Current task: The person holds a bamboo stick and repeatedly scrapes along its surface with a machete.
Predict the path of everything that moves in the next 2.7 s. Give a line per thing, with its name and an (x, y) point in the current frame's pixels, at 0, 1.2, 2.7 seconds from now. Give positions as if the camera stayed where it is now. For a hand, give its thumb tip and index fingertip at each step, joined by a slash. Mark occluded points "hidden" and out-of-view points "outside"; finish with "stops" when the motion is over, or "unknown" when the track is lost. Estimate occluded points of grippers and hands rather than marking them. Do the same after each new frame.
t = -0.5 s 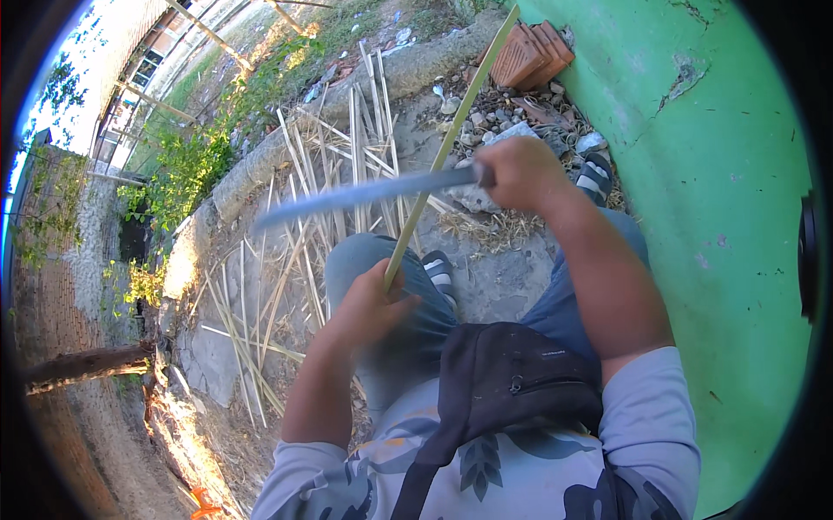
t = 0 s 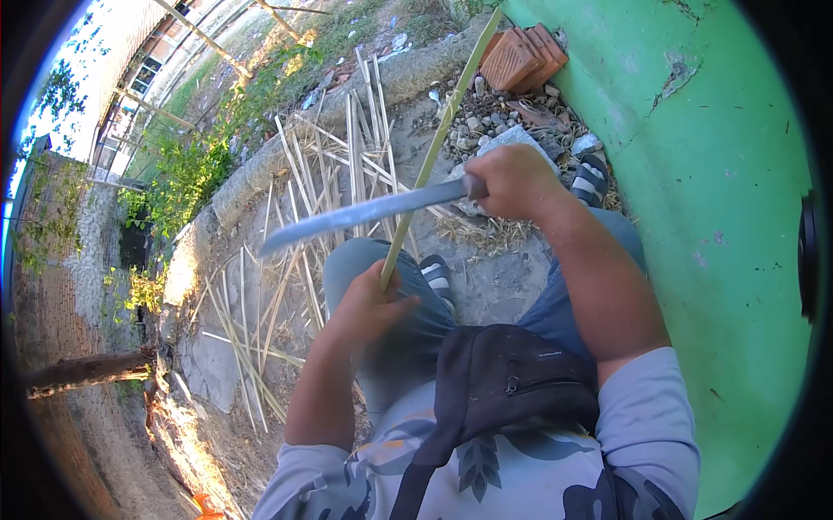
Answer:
machete with a long steel blade: (377, 208) (389, 126) (398, 100)
long yellow-green bamboo strip: (436, 146) (429, 152) (417, 180)
left hand: (417, 303)/(396, 287) (406, 303)/(391, 285) (395, 324)/(384, 304)
right hand: (481, 186)/(484, 180) (487, 161)/(490, 157) (493, 150)/(498, 147)

